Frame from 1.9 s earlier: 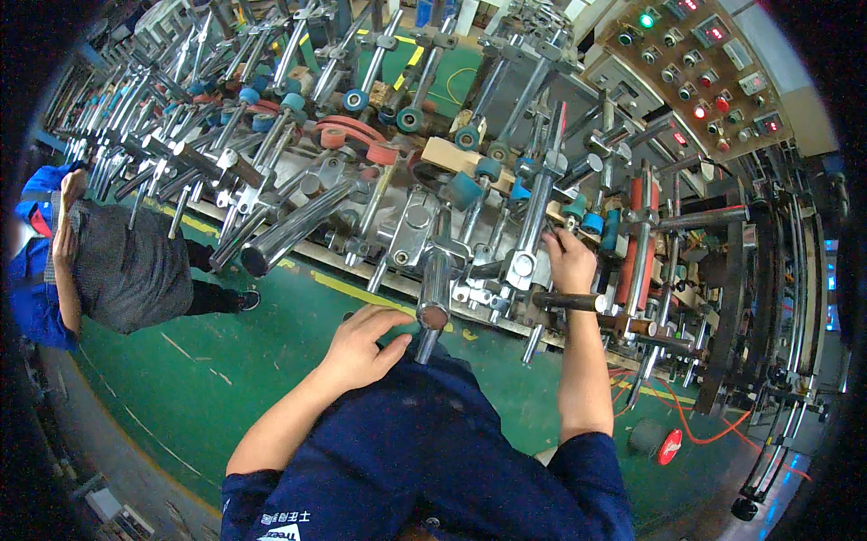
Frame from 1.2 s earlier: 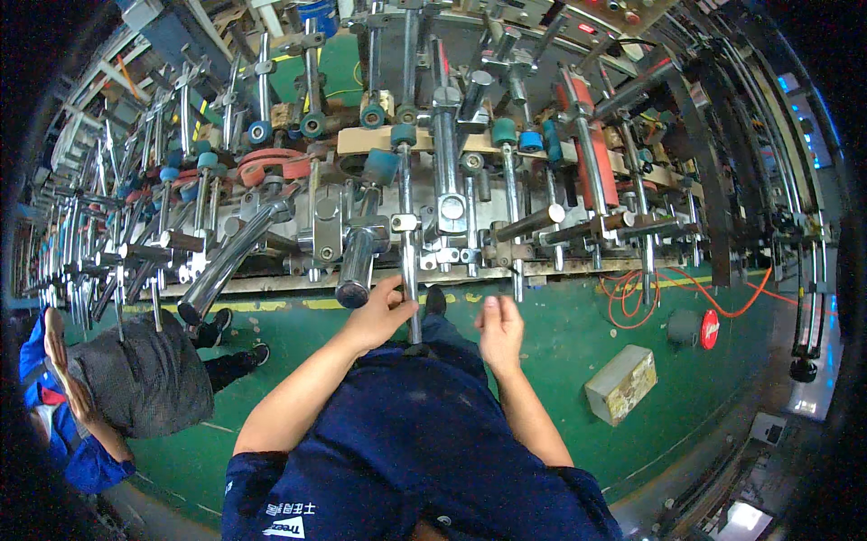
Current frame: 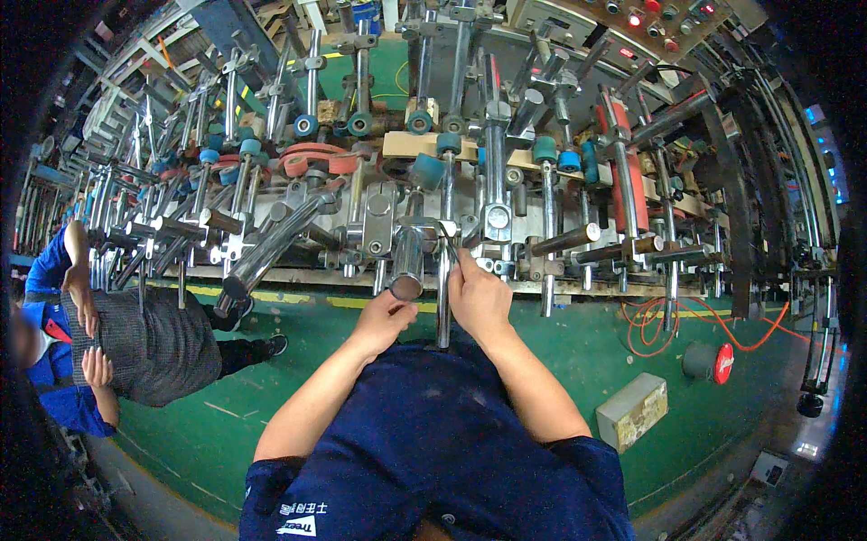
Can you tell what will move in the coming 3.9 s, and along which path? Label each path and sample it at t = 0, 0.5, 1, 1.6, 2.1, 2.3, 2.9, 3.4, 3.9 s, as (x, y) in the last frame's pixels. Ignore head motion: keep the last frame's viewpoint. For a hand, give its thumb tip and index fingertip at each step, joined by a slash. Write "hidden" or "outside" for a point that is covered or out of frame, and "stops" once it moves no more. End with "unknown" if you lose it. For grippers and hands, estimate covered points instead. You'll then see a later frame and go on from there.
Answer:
black L-shaped hex key: (451, 248) (450, 276) (488, 246) (475, 217) (458, 201) (457, 207) (453, 209) (454, 212) hidden
chrome rod with teal roller: (412, 233) (412, 233) (414, 221) (429, 202) (406, 208) (404, 217) (410, 236) (407, 240) (413, 233)
left hand: (416, 310)/(415, 295) (396, 283)/(355, 222) (434, 308)/(423, 269) (452, 308)/(426, 297) (479, 309)/(441, 302) (483, 309)/(443, 303) (426, 306)/(423, 278) (436, 314)/(438, 276) (432, 309)/(433, 289)
right hand: (458, 268)/(462, 255) (445, 284)/(444, 286) (501, 282)/(499, 266) (505, 249)/(492, 207) (501, 230)/(478, 198) (501, 240)/(485, 204) (474, 233)/(488, 232) (477, 252)/(493, 243) (445, 249)/(464, 246)

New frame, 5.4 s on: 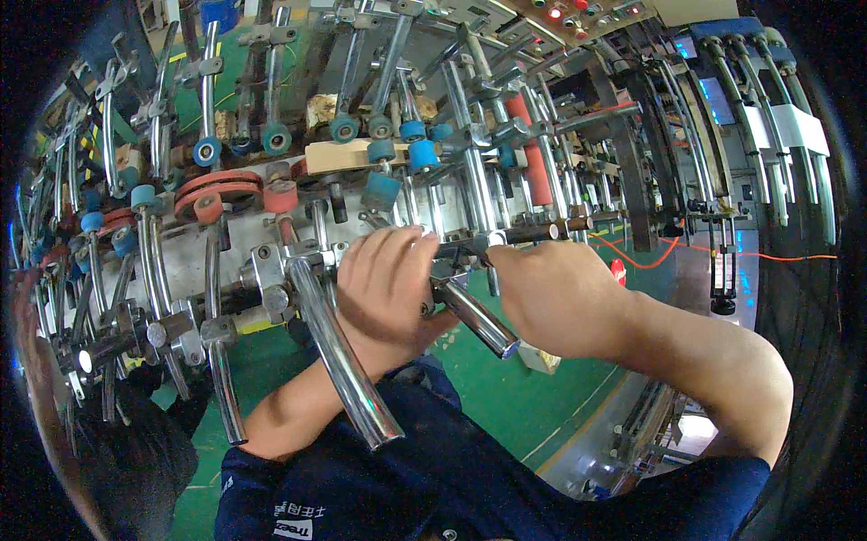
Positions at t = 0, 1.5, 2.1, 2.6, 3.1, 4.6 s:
black L-shaped hex key: (481, 254) (512, 272) (425, 286) (442, 294) (506, 285) (489, 282)
chrome rod with teal roller: (448, 291) (438, 261) (444, 268) (457, 295) (466, 304) (466, 300)
left hand: (443, 297)/(435, 240) (495, 299)/(467, 306) (497, 311)/(458, 317) (509, 342)/(485, 347) (555, 366)/(547, 354) (527, 371)/(542, 361)
right hand: (515, 292)/(516, 276) (524, 292)/(512, 284) (428, 306)/(424, 308) (438, 309)/(435, 315) (511, 302)/(496, 301) (492, 304)/(484, 288)

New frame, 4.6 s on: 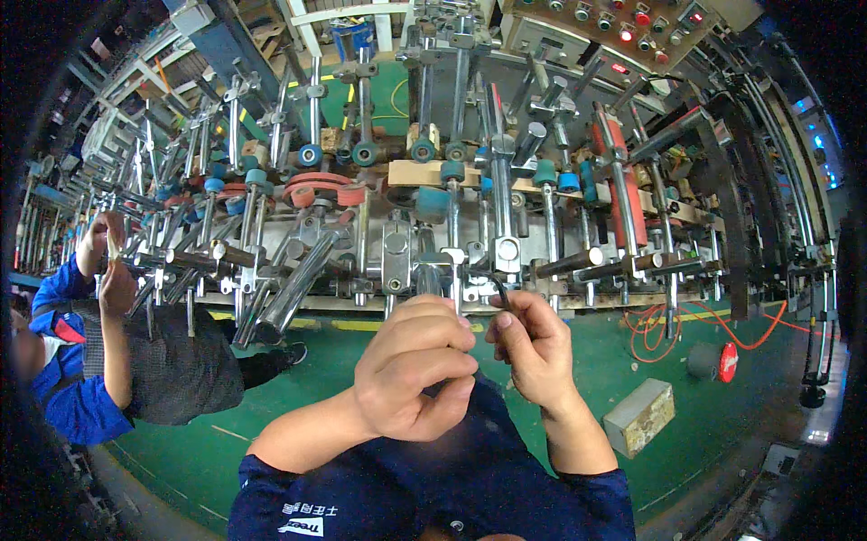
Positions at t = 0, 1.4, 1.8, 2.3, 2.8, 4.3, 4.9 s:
black L-shaped hex key: (501, 295) (428, 283) (334, 110) (377, 183) (405, 231) (381, 206) (358, 218)
chrome rod with teal roller: (428, 281) (415, 304) (432, 288) (432, 292) (432, 287) (430, 281) (428, 270)
left hand: (468, 375)/(470, 358) (427, 295)/(449, 282) (365, 80)/(376, 78) (382, 168)/(384, 188) (385, 243)/(393, 234) (406, 155)/(405, 170) (394, 143)/(380, 156)
right hand: (498, 318)/(496, 301) (433, 296)/(403, 289) (408, 348)/(430, 295) (417, 327)/(432, 305) (419, 329)/(439, 305) (407, 314)/(423, 307) (392, 286)/(408, 299)

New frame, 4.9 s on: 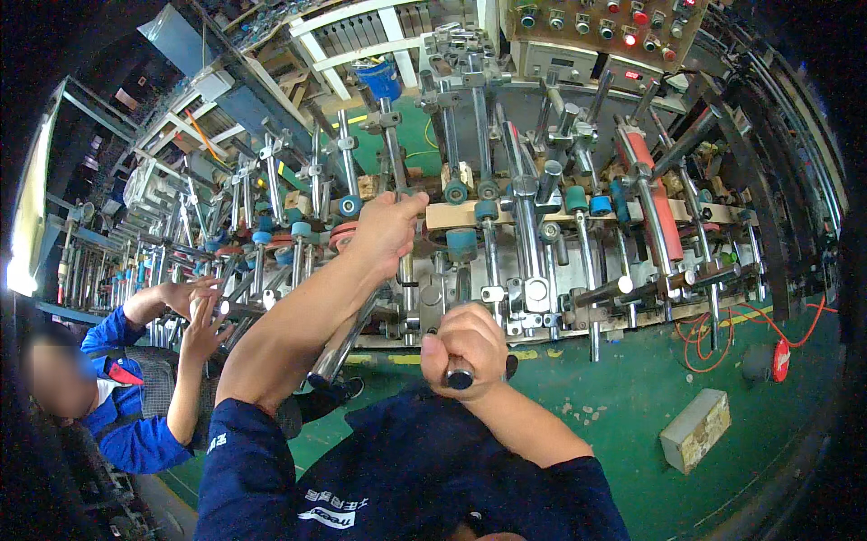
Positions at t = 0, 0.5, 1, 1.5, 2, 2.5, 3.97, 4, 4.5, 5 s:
chrome rod with teal roller: (462, 314) (465, 310) (464, 310) (465, 306) (463, 313) (460, 303) (463, 296) (463, 297) (462, 339) (492, 343)
left hand: (425, 190)/(413, 204) (435, 218)/(427, 219) (436, 219)/(427, 224) (413, 180)/(409, 192) (410, 190)/(404, 205) (420, 193)/(426, 197) (446, 423)/(462, 377) (465, 420)/(486, 377) (502, 355)/(481, 301) (537, 353)/(499, 356)
right hand: (429, 331)/(445, 341) (432, 333)/(449, 345) (429, 337)/(446, 352) (434, 333)/(446, 345) (424, 345)/(443, 356) (432, 338)/(448, 341) (437, 331)/(456, 314) (440, 334)/(458, 313) (434, 413)/(458, 378) (412, 175)/(420, 168)

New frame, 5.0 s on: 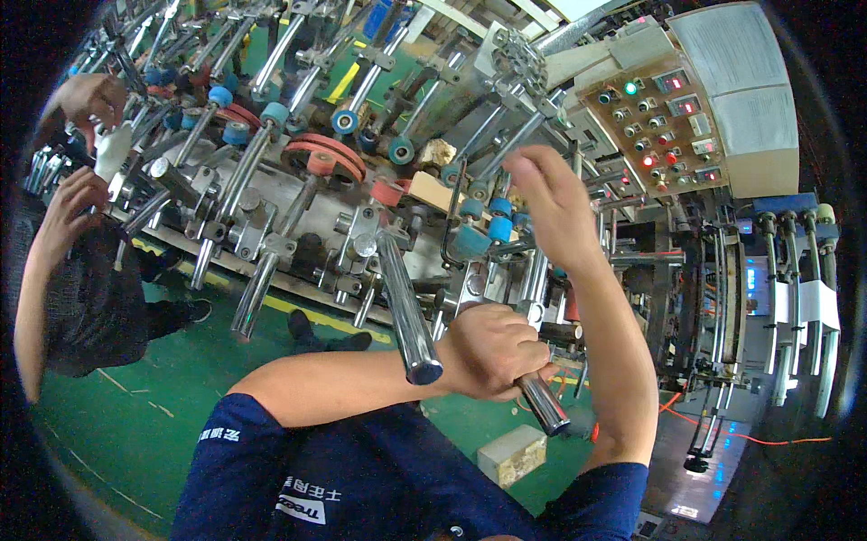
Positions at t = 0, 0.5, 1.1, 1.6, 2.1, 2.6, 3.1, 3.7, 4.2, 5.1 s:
black L-shaped hex key: (452, 214) (442, 249) (443, 252) (436, 226) (489, 226) (545, 314) (515, 341) (526, 300) (520, 298) (516, 296)
left hand: (549, 372)/(518, 365) (544, 375)/(519, 369) (544, 378)/(520, 370) (538, 369)/(510, 366) (525, 359)/(509, 359) (532, 367)/(515, 356) (525, 383)/(506, 352) (528, 374)/(511, 359) (526, 372)/(517, 357) (533, 365)/(522, 354)
right hand: (517, 170)/(511, 163) (429, 221)/(448, 215) (425, 228)/(440, 222) (425, 171)/(450, 179) (512, 239)/(513, 232) (534, 335)/(541, 321) (506, 359)/(512, 347) (532, 317)/(536, 319) (529, 318)/(531, 313) (522, 310)/(519, 292)

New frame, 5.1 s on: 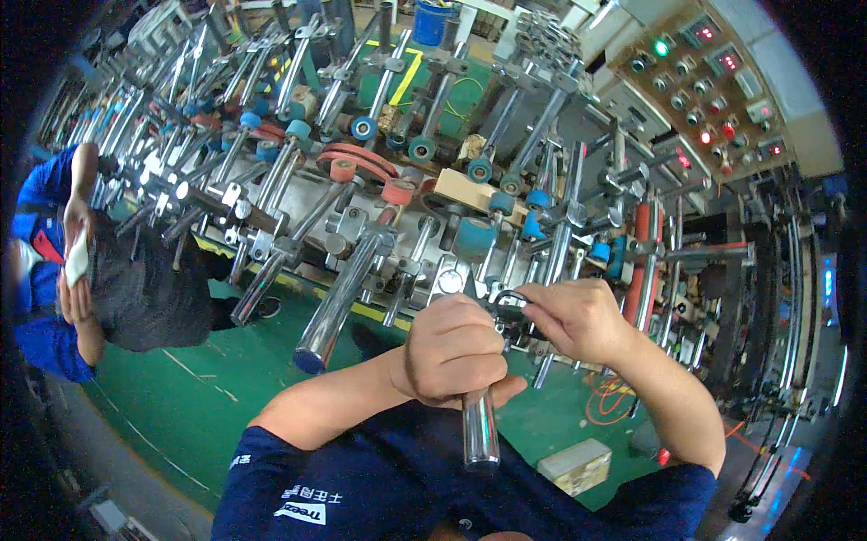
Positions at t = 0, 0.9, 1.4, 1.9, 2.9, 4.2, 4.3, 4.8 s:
black L-shaped hex key: (515, 296) (518, 291) (519, 291) (525, 281) hidden hidden hidden hidden
chrome rod with teal roller: (474, 358) (478, 353) (477, 353) (477, 352) (504, 359) (508, 364) (508, 361) (500, 372)
left hand: (518, 378)/(497, 365) (522, 374)/(500, 363) (522, 372)/(500, 362) (522, 370)/(499, 362) (525, 385)/(512, 370) (519, 386)/(512, 374) (520, 382)/(512, 370) (516, 374)/(525, 363)
right hand: (529, 313)/(526, 292) (532, 306)/(523, 286) (531, 309)/(523, 287) (548, 302)/(538, 278) (450, 235)/(468, 228) (427, 258)/(438, 251) (427, 254)/(441, 248) (415, 270)/(430, 259)

